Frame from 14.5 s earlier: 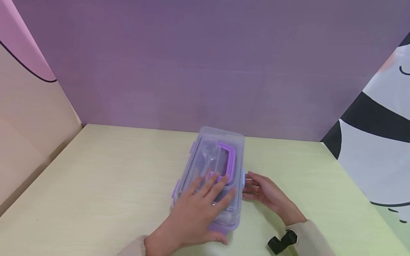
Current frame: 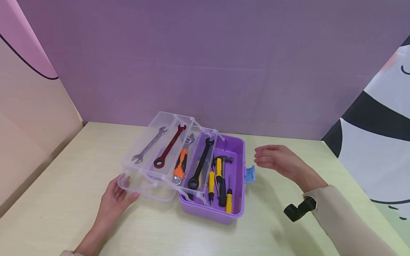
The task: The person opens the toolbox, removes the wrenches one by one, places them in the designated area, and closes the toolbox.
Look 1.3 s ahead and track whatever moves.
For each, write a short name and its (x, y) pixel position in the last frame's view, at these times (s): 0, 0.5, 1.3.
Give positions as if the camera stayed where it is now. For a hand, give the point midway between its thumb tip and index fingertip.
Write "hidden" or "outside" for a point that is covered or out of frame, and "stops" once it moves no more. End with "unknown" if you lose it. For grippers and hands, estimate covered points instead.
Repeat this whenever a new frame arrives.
right hand: (262, 151) (244, 141) (214, 136)

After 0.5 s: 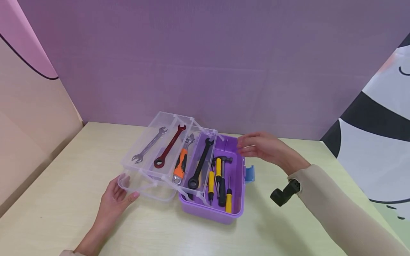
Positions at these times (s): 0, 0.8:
right hand: (244, 141) (214, 136)

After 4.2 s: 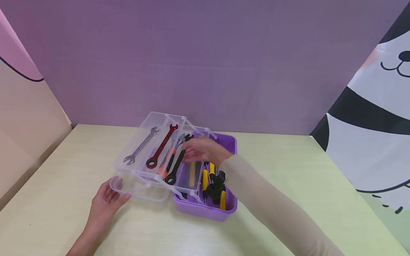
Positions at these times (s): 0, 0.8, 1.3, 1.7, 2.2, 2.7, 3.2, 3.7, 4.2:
black combination wrench: (180, 159) (178, 158) (178, 158) (180, 156) (184, 154) (190, 150) (202, 146) (213, 146) (228, 147)
right hand: (190, 148) (186, 150) (188, 151) (189, 150) (191, 147) (197, 144) (205, 141) (216, 140) (229, 141)

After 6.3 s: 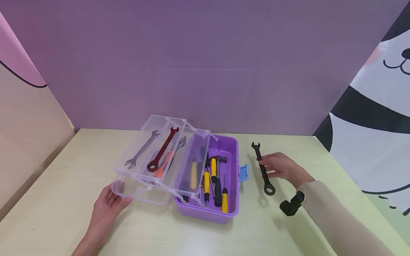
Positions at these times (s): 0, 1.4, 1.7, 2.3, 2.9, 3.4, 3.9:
black combination wrench: (263, 169) (261, 176) stops
right hand: (262, 161) (265, 168) (265, 169) (265, 171) (266, 172) (266, 171) (265, 163)

